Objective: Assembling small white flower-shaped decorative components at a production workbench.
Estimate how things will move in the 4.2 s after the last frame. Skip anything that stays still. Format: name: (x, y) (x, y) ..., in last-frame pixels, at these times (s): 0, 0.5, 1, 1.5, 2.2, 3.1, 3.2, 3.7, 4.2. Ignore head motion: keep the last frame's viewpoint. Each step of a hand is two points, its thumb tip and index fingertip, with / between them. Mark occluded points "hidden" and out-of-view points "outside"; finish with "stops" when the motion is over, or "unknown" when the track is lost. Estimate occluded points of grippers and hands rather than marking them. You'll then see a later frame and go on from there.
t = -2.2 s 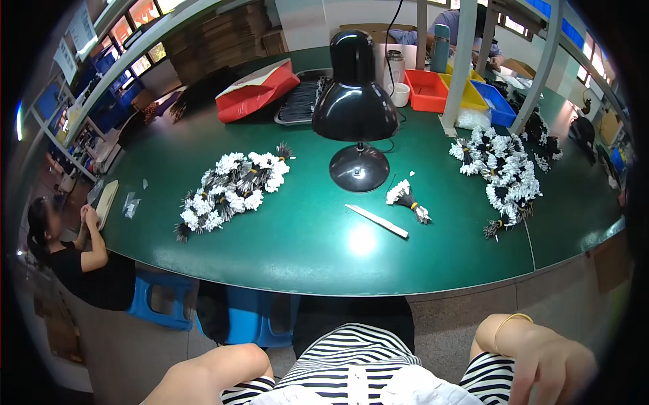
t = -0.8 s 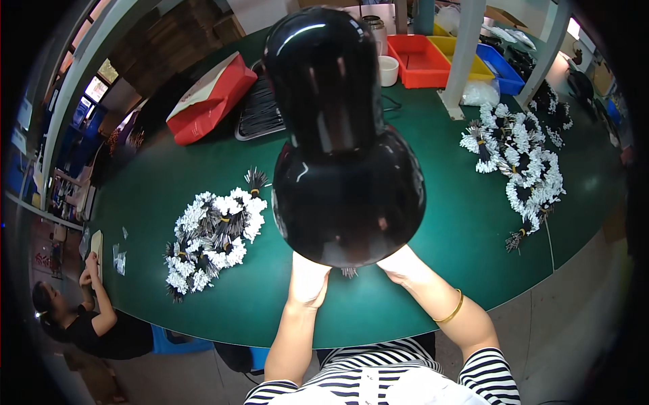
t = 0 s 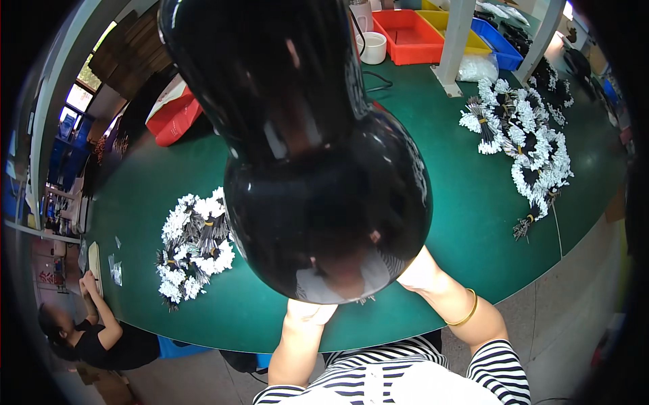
banded bundle of white-tipped black stems: (365, 301) (368, 314) hidden hidden hidden (345, 219) (347, 234) (349, 304) hidden
left hand: (333, 261)/(335, 243) (336, 272)/(351, 246) (324, 256)/(347, 234) (306, 285)/(309, 248) (308, 265)/(310, 237) (357, 230)/(358, 208) (351, 236)/(357, 220) (326, 263)/(321, 230) (329, 274)/(319, 236)
right hand: (360, 250)/(350, 243) (356, 260)/(352, 253) (356, 260)/(354, 244) (350, 259)/(349, 248) (354, 255)/(349, 236) (373, 211)/(359, 199) (370, 220)/(358, 204) (363, 264)/(362, 235) (357, 282)/(359, 216)

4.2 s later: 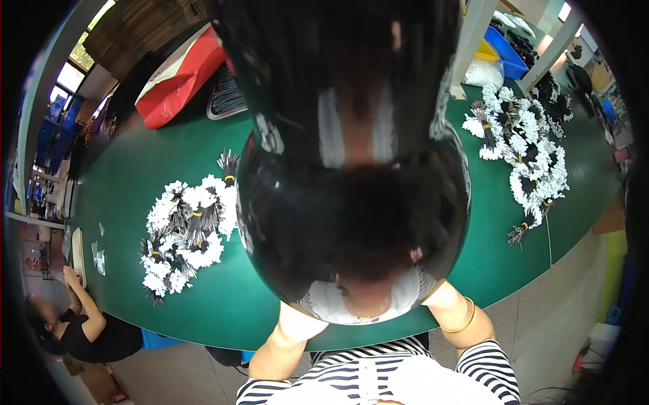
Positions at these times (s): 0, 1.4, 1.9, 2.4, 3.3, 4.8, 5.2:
banded bundle of white-tipped black stems: hidden (347, 313) (353, 311) (350, 314) (344, 309) (354, 286) (344, 295)
left hand: (328, 274)/(318, 233) (347, 282)/(321, 232) (359, 274)/(349, 245) (326, 285)/(326, 224) (341, 277)/(329, 219) (354, 282)/(357, 288) (356, 276)/(363, 268)
right hand: (361, 286)/(366, 217) (365, 258)/(360, 227) (358, 243)/(367, 214) (367, 236)/(379, 191) (365, 244)/(362, 225) (354, 257)/(342, 253) (352, 262)/(345, 251)

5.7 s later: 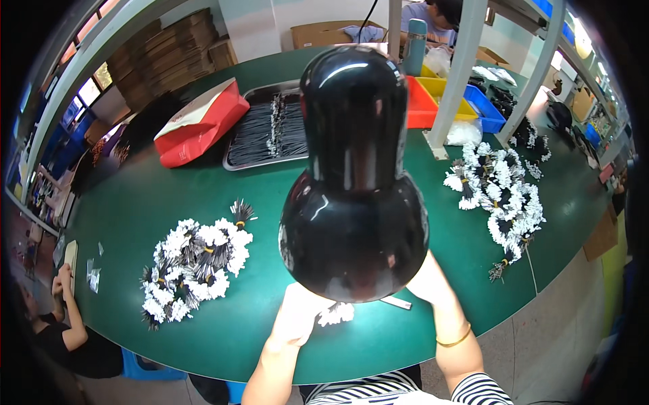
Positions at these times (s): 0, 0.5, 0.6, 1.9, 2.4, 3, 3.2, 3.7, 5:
banded bundle of white-tipped black stems: (335, 312) (321, 316) (327, 318) hidden hidden (341, 346) (344, 343) (348, 339) (346, 324)
left hand: (334, 298)/(346, 288) (315, 298)/(322, 271) (319, 298)/(326, 271) (350, 311)/(316, 269) (336, 307)/(316, 274) (332, 307)/(317, 278) (334, 309)/(330, 282) (319, 304)/(326, 285) (318, 316)/(323, 288)
right hand: (385, 257)/(381, 246) (381, 270)/(374, 257) (365, 271)/(354, 252) (359, 291)/(358, 272) (366, 292)/(362, 280) (362, 297)/(367, 296) (360, 298)/(357, 286) (371, 276)/(365, 277) (363, 284)/(361, 283)

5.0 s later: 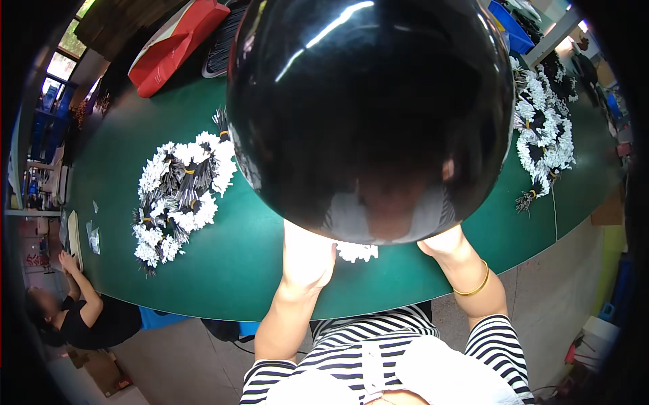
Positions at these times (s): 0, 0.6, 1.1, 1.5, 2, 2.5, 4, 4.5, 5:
banded bundle of white-tipped black stems: (356, 251) (353, 251) (273, 177) (202, 162) (189, 169) stops
metal tweezers: hidden hidden hidden hidden (484, 83) (412, 216) hidden hidden hidden
banded bundle of white-tipped black stems: (496, 91) (496, 91) (496, 91) (496, 91) (492, 97) hidden (355, 248) (407, 250) (367, 266)
left hand: (321, 242)/(327, 204) (324, 246)/(303, 181) (245, 181)/(251, 181) (210, 199)/(195, 172) (298, 201)/(298, 189) (330, 191)/(371, 196) (349, 234)/(328, 179) (374, 234)/(372, 202) (321, 212)/(339, 201)
right hand: (378, 199)/(375, 198) (387, 194)/(397, 199) (412, 177)/(417, 180) (379, 183)/(375, 166) (490, 100)/(493, 82) (428, 182)/(414, 174) (366, 202)/(368, 152) (380, 202)/(371, 145) (370, 214)/(370, 208)

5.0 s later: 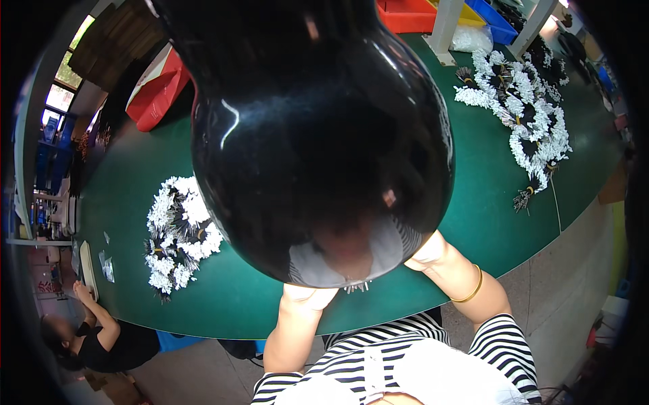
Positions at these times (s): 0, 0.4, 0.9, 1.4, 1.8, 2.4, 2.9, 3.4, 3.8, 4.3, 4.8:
banded bundle of white-tipped black stems: (356, 287) (354, 291) (350, 291) (346, 291) (343, 290) (336, 285) (352, 278) (328, 265) (363, 287) (362, 280) (355, 270)
left hand: (319, 234)/(335, 222) (326, 238)/(348, 226) (331, 251)/(330, 223) (314, 245)/(297, 210) (320, 253)/(303, 221) (323, 265)/(294, 219) (356, 271)/(340, 231) (342, 246)/(344, 237) (369, 254)/(371, 247) (370, 245)/(376, 252) (337, 238)/(339, 223)
right hand: (359, 236)/(359, 230) (361, 239)/(362, 229) (355, 238)/(353, 216) (365, 228)/(357, 203) (364, 234)/(355, 198) (362, 232)/(350, 206) (367, 222)/(357, 206) (367, 205)/(366, 211) (348, 242)/(337, 221) (364, 215)/(352, 207) (372, 214)/(368, 192)

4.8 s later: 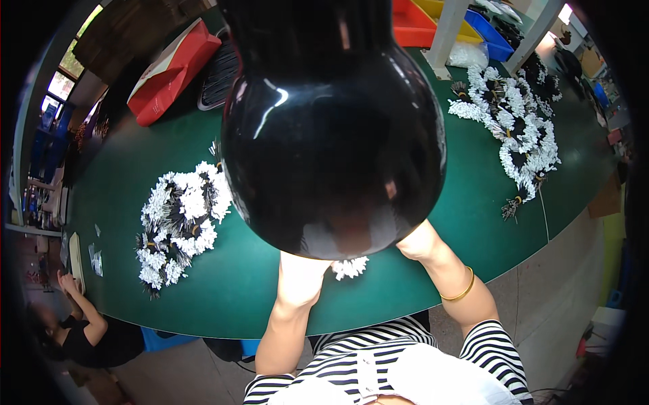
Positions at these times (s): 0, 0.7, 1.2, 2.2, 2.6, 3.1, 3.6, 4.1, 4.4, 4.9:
metal tweezers: hidden hidden hidden hidden hidden hidden (379, 246) (436, 143) (452, 106) (413, 223)
banded bundle of white-tipped black stems: (348, 266) (340, 285) (335, 281) (318, 272) (329, 274) (329, 273) (206, 225) (158, 224) (151, 219) (151, 219)
banded bundle of white-tipped black stems: (463, 102) (463, 102) (463, 102) (463, 102) (463, 102) (463, 102) (463, 102) (463, 102) (463, 109) (397, 239)
left hand: (330, 238)/(332, 224) (311, 255)/(299, 218) (308, 282)/(291, 212) (303, 263)/(308, 246) (307, 291)/(310, 245) (305, 270)/(310, 244) (202, 233)/(211, 232) (173, 239)/(155, 227) (219, 222)/(204, 208) (345, 265)/(344, 237)
right hand: (365, 215)/(361, 194) (385, 230)/(371, 206) (397, 242)/(368, 195) (379, 224)/(364, 179) (372, 225)/(359, 181) (369, 223)/(358, 182) (358, 221)/(348, 194) (414, 150)/(411, 140) (458, 117)/(459, 104) (402, 186)/(381, 182)

